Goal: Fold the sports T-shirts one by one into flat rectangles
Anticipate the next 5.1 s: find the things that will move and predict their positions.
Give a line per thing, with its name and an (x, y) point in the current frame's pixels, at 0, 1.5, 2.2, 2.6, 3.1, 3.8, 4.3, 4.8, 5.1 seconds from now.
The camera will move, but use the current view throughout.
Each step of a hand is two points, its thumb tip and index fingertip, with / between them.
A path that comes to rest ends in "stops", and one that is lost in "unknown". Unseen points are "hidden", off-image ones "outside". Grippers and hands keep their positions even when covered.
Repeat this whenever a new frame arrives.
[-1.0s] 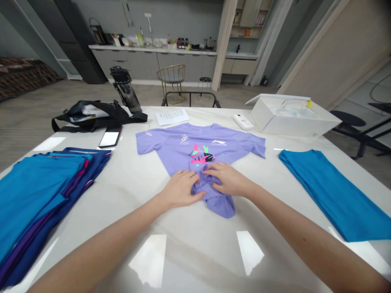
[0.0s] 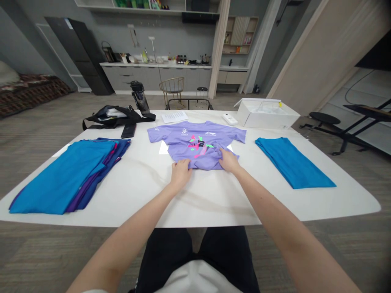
lavender sports T-shirt: (199, 146) (201, 164) (201, 166) (201, 167) (201, 169) (202, 168) (201, 166) (201, 169) (200, 162)
left hand: (190, 168)/(192, 164) (151, 220)/(161, 215) (159, 227)/(163, 221) (169, 231)/(171, 220) (175, 229)/(178, 227) (183, 227)/(183, 223) (187, 155)/(185, 148) (187, 132)/(182, 128) (182, 127)/(178, 124)
right hand: (220, 159)/(218, 151) (255, 215)/(245, 205) (261, 221)/(253, 212) (260, 220)/(258, 216) (258, 223)/(256, 221) (252, 218)/(251, 217) (218, 152)/(221, 150) (205, 131)/(208, 128) (209, 125)/(211, 123)

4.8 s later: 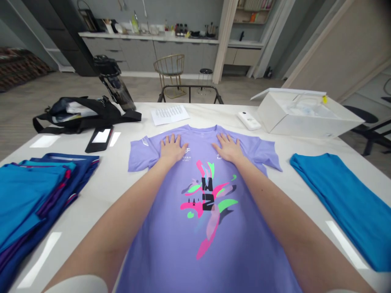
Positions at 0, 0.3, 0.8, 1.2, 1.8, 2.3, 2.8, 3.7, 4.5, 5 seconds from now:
lavender sports T-shirt: (206, 202) (206, 191) (206, 188) (207, 189) (206, 187) (207, 196) (210, 213) (206, 196) (205, 203) (206, 200)
left hand: (186, 143)/(179, 135) (179, 134)/(173, 128) (164, 138)/(158, 133) (192, 130)/(187, 125) (202, 159)/(200, 147) (199, 203)/(196, 182) (189, 276)/(188, 238) (227, 145)/(230, 141) (239, 130)/(240, 128) (241, 126)/(241, 127)
right hand: (214, 143)/(217, 135) (220, 133)/(223, 127) (241, 137)/(246, 134) (210, 130)/(215, 125) (209, 155)/(212, 145) (224, 197)/(228, 178) (249, 252)/(248, 221) (271, 147)/(266, 145) (273, 139)/(271, 139) (280, 138)/(279, 140)

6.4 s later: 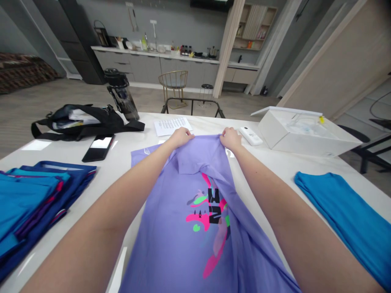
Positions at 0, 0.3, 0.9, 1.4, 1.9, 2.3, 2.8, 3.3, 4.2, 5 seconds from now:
lavender sports T-shirt: (208, 215) (204, 215) (204, 221) (204, 238) (207, 236) (213, 256) (209, 288) outside outside (191, 244)
left hand: (195, 137)/(191, 139) (191, 150)/(193, 144) (195, 189)/(200, 180) (232, 216)/(237, 208) (262, 251)/(262, 242) (267, 275)/(266, 269) outside outside outside (214, 272)/(207, 267)
right hand: (222, 136)/(223, 136) (219, 144)/(219, 141) (222, 198)/(224, 191) (264, 252)/(265, 246) outside outside outside outside outside (235, 264)/(233, 258)

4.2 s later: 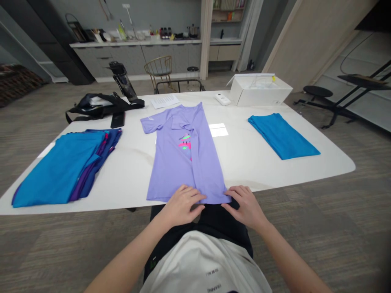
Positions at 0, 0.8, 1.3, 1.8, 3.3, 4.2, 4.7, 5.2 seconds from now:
left hand: (203, 205)/(206, 199) (193, 151)/(191, 153) (188, 139)/(188, 140) (195, 139)/(195, 133) (157, 114)/(156, 114) (154, 93)/(150, 98) (182, 108)/(182, 107) (179, 105)/(179, 107)
right hand: (226, 202)/(225, 195) (206, 152)/(205, 153) (206, 150)/(206, 149) (201, 138)/(202, 135) (193, 100)/(194, 100) (177, 101)/(177, 102) (197, 107)/(200, 115) (200, 108)/(201, 109)

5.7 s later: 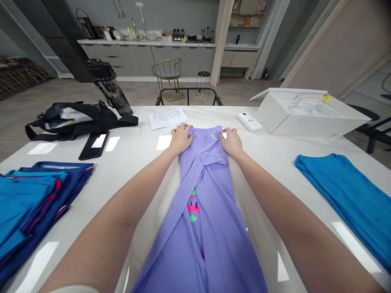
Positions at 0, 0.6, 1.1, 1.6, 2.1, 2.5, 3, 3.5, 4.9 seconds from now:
lavender sports T-shirt: (205, 203) (206, 216) (203, 238) (202, 263) (205, 289) outside (221, 278) outside (223, 286)
left hand: (194, 135)/(193, 127) (177, 195)/(176, 196) (146, 283)/(149, 266) outside outside outside outside outside outside
right hand: (221, 135)/(223, 131) (196, 187)/(187, 183) (182, 211)/(176, 208) (164, 274)/(160, 265) outside outside outside outside outside

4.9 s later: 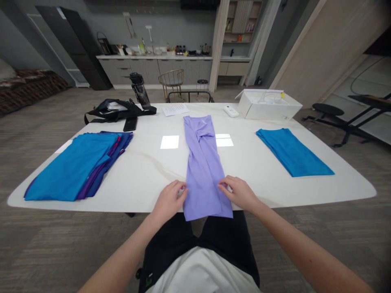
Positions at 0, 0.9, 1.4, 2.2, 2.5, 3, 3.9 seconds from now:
lavender sports T-shirt: (203, 159) (205, 159) (204, 156) (203, 151) (203, 153) stops
left hand: (186, 189)/(188, 189) (190, 120)/(190, 117) (189, 121)/(189, 120) (199, 125)/(200, 121) (195, 131)/(196, 124) (194, 156)/(195, 147) (187, 191)/(193, 195)
right hand: (219, 185)/(219, 187) (207, 122)/(209, 120) (205, 122)/(207, 122) (202, 120)/(202, 119) (206, 126)/(206, 123) (210, 148)/(210, 141) (229, 191)/(224, 192)

